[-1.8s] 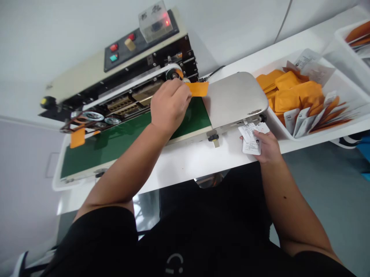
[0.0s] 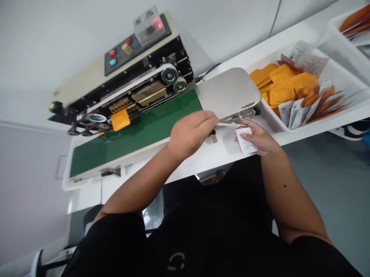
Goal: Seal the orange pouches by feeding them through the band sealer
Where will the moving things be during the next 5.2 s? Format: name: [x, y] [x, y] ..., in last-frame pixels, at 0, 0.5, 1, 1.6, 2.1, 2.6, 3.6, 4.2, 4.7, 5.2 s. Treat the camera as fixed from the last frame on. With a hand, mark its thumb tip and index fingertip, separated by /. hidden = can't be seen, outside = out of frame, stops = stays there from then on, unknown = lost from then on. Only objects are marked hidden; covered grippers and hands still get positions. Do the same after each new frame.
white printed pouch: [224, 125] [194, 85] [173, 89] [145, 106] [145, 106] [145, 106] [145, 106] hidden hidden hidden
white printed pouch: [246, 141] [250, 138] [250, 139] [243, 149] [243, 155] [194, 87] [153, 103] stops
white printed pouch: hidden hidden hidden hidden [251, 139] [255, 131] [251, 138] [230, 158] [195, 91] [125, 124]
left hand: [214, 127]/[218, 123] [181, 92]/[185, 94] [172, 98]/[171, 100] [240, 166]/[241, 149] [234, 161]/[241, 155] [186, 94]/[184, 98] [189, 131]/[184, 121] [230, 165]/[236, 162] [187, 100]/[187, 104] unknown
right hand: [240, 136]/[236, 123] [241, 133]/[236, 122] [242, 133]/[237, 123] [236, 142]/[239, 132] [247, 133]/[243, 131] [250, 121]/[249, 120] [250, 126]/[247, 123] [242, 141]/[230, 142] [253, 118]/[243, 119] [252, 119]/[244, 120]

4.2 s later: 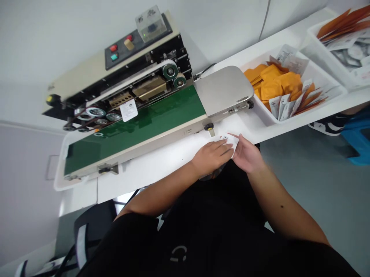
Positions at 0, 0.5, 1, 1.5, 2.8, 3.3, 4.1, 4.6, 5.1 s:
white printed pouch: [230, 142] [197, 82] [135, 110] [11, 164] [11, 164] [11, 164] [11, 164] [11, 164] hidden
orange pouch: hidden hidden hidden hidden hidden hidden [239, 101] [209, 159] [208, 166]
left hand: [227, 156]/[233, 152] [189, 93]/[187, 97] unknown
right hand: [238, 133]/[227, 134] [247, 112]/[238, 114] [246, 113]/[239, 114] [248, 115]/[241, 115] [263, 96]/[259, 76] unknown

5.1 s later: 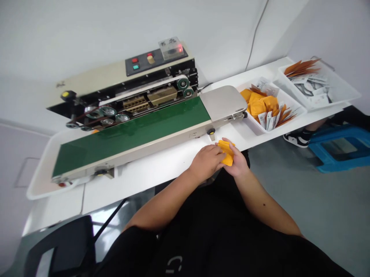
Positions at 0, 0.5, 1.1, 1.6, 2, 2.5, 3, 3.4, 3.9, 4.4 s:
orange pouch: [225, 152] [228, 119] [204, 87] [190, 92] [144, 101] stops
orange pouch: hidden [229, 140] [231, 135] [230, 136] [232, 137] [231, 140] [211, 103] [195, 90] [183, 94] [183, 94]
left hand: [226, 164]/[225, 159] [207, 126]/[212, 125] [190, 93]/[188, 97] [183, 101]/[183, 97] [224, 154]/[225, 147] [227, 153]/[233, 150] [201, 109]/[206, 108] [190, 94]/[190, 98] [212, 131]/[216, 121] [222, 199]/[234, 196]
right hand: [228, 144]/[225, 140] [228, 133]/[220, 130] [227, 130]/[220, 130] [227, 130]/[219, 131] [232, 129]/[225, 128] [236, 129]/[229, 129] [232, 126]/[227, 126] [232, 125]/[226, 126] [232, 126]/[227, 126] [231, 131]/[228, 126]

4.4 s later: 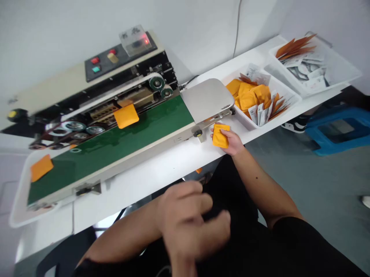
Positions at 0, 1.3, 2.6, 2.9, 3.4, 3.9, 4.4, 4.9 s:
orange pouch: [221, 135] [172, 95] [170, 91] [163, 95] [139, 108] stops
orange pouch: hidden [221, 131] [222, 131] [223, 132] [222, 137] [219, 144] [196, 112] [174, 91]
left hand: [207, 219]/[219, 216] [163, 99]/[165, 101] [168, 97]/[170, 100] [160, 104]/[165, 101] [187, 136]/[187, 131] [218, 153]/[222, 148] [189, 120]/[193, 118] [168, 95]/[170, 101]
right hand: [220, 130]/[217, 125] [224, 125]/[216, 125] [224, 126]/[217, 125] [224, 126]/[216, 125] [229, 126]/[219, 128] [227, 134]/[213, 133] [235, 124]/[221, 123] [232, 124]/[219, 125]

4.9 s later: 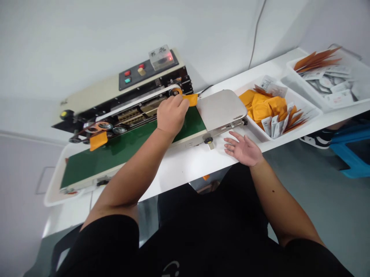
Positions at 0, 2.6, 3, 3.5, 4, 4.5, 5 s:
orange pouch: [190, 100] [75, 149] [75, 149] [75, 149] hidden hidden hidden
orange pouch: hidden [263, 79] [254, 103] [219, 162] [206, 162] [183, 108] [179, 102]
left hand: [184, 104]/[185, 109] [191, 169]/[193, 170] [198, 174]/[200, 173] [224, 162]/[232, 157] [216, 155]/[223, 151] [185, 106]/[186, 110] [175, 105]/[180, 107]
right hand: [243, 134]/[230, 133] [276, 73]/[275, 71] [270, 98]/[273, 87] [237, 144]/[236, 139] [236, 137]/[232, 134] stops

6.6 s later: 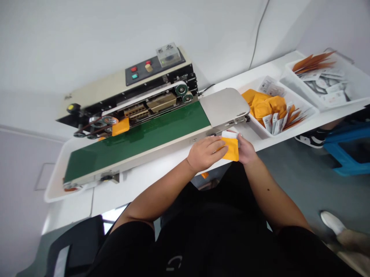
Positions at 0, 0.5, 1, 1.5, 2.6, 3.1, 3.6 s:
orange pouch: [230, 148] [215, 113] [196, 97] [181, 99] [131, 123] stops
white printed pouch: [231, 135] [230, 138] [230, 140] [230, 140] [240, 137] [204, 100] [187, 98]
left hand: [221, 151]/[227, 149] [205, 119]/[209, 115] [190, 99]/[192, 102] [190, 110]/[186, 104] unknown
right hand: [236, 132]/[229, 132] [236, 133]/[230, 131] [236, 134]/[230, 131] [236, 134]/[230, 132] [244, 134]/[233, 137] stops

